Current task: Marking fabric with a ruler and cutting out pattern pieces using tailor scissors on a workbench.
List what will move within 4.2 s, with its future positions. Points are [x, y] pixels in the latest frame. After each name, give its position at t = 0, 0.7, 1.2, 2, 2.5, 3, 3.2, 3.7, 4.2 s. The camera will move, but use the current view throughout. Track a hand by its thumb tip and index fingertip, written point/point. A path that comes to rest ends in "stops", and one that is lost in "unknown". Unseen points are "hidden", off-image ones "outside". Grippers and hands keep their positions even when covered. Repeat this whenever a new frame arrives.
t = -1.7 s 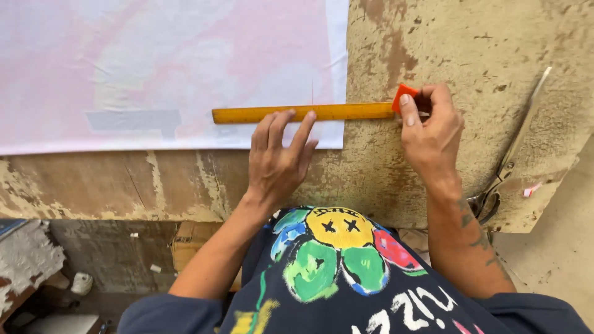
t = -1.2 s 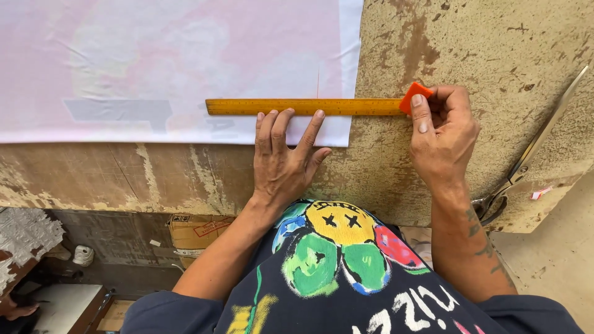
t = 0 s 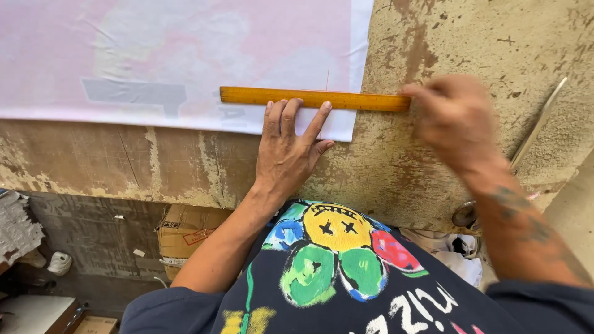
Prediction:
yellow wooden ruler: [316, 99] [328, 102] [339, 108] [333, 100] [338, 101] [336, 91] stops
red tailor's chalk: hidden hidden hidden [425, 161] [425, 140] [405, 133] [405, 133] [405, 133] [401, 77]
left hand: [335, 140]/[328, 103] [349, 169]/[345, 135] [331, 131]/[352, 119] [332, 90]/[315, 93] [343, 122]/[351, 68] [340, 114]/[340, 42] stops
right hand: [410, 97]/[403, 94] [375, 117]/[384, 100] [363, 149]/[383, 136] [393, 145]/[408, 128] [418, 140]/[414, 131] [396, 134]/[397, 134] [397, 132]/[397, 131] [400, 133]/[397, 123] [402, 83]/[402, 76]

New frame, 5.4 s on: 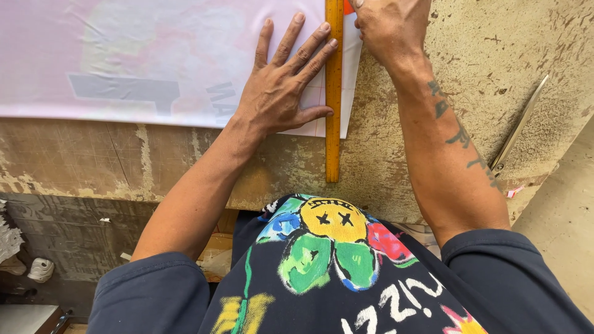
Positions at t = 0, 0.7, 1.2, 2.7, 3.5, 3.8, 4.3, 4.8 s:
yellow wooden ruler: [333, 83] [334, 88] [331, 86] [324, 86] [216, 81] [213, 82] [214, 76] [213, 74]
red tailor's chalk: [349, 6] [381, 69] outside hidden hidden hidden outside [245, 82]
left hand: [336, 114]/[337, 42] [338, 114]/[337, 40] [333, 113]/[333, 40] [319, 106]/[326, 37] [218, 100]/[207, 31] [214, 98]/[203, 28] [216, 103]/[211, 24] [216, 99]/[209, 24]
right hand: [364, 0]/[363, 24] [380, 75]/[384, 77] outside [309, 147]/[324, 145] [214, 147]/[233, 140] [216, 143]/[243, 136] outside outside

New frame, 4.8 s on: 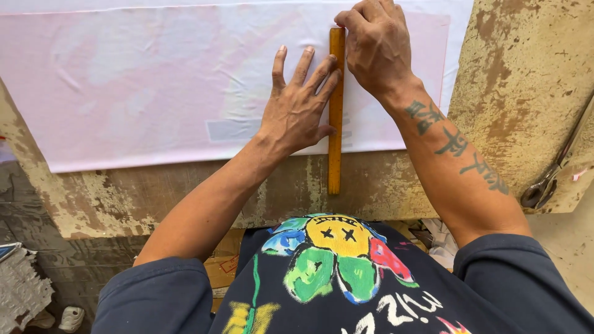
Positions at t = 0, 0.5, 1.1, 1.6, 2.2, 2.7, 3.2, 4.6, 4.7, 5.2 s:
yellow wooden ruler: [336, 110] [360, 128] [409, 113] [406, 148] [448, 56] [420, 104] [408, 119] [413, 119] stops
red tailor's chalk: [377, 115] [382, 173] [426, 178] [457, 144] [499, 98] [500, 111] [472, 137] stops
left hand: [335, 131]/[339, 71] [356, 147]/[356, 92] [205, 180]/[175, 161] [287, 197]/[270, 178] [365, 115]/[366, 98] [352, 155]/[356, 140] [363, 149]/[361, 126] [373, 155]/[365, 128] stops
right hand: [357, 23]/[341, 21] [353, 165]/[375, 158] [417, 171]/[421, 149] [455, 160]/[451, 153] [465, 96]/[487, 72] [478, 113]/[473, 111] [457, 122]/[462, 109] stops

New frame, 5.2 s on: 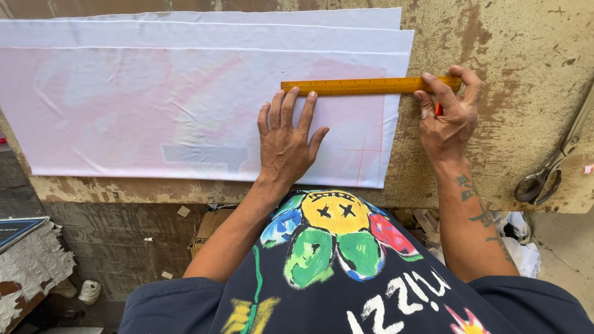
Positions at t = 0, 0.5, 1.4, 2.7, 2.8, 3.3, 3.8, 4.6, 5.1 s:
yellow wooden ruler: [370, 86] [371, 88] [370, 87] [269, 93] [256, 91] [272, 86] [269, 85] [288, 34] outside
red tailor's chalk: [439, 109] [440, 110] [281, 78] hidden hidden [321, 152] [288, 70] hidden hidden
left hand: [326, 128]/[315, 94] [327, 126]/[313, 94] [330, 129]/[311, 92] [262, 118]/[258, 83] [257, 114]/[258, 79] [273, 105]/[273, 59] [272, 107]/[271, 60] [282, 42]/[284, 15] outside
right hand: [420, 87]/[426, 74] [420, 89]/[425, 76] [289, 78]/[280, 75] [280, 154]/[288, 159] [274, 155]/[285, 163] [318, 150]/[324, 142] [286, 64]/[291, 67] [322, 181]/[332, 199] unknown

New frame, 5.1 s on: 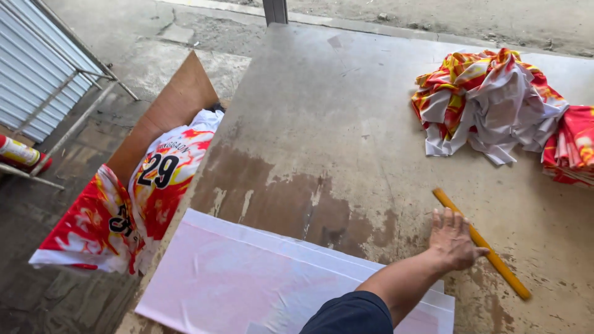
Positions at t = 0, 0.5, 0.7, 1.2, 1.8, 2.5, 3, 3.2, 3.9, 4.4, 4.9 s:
yellow wooden ruler: [482, 244] [492, 254] stops
red tailor's chalk: hidden hidden [462, 271] [438, 287] [440, 332] [439, 330] [441, 332] [437, 331] [393, 321] [369, 301] [385, 264]
left hand: [489, 252]/[466, 219] outside outside outside outside outside outside outside outside outside outside

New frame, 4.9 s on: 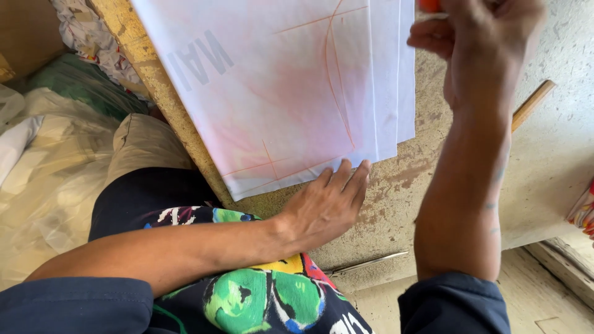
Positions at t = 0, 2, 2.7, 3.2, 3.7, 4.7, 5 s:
red tailor's chalk: [429, 5] [454, 133] [454, 133] hidden hidden hidden hidden
large metal tailor scissors: [345, 268] hidden [245, 221] [147, 229] [176, 210] [183, 193] [184, 185]
left hand: [359, 207]/[365, 172] outside outside [279, 90]/[297, 98] [297, 65]/[335, 65] [308, 94]/[339, 88] [314, 94]/[339, 87]

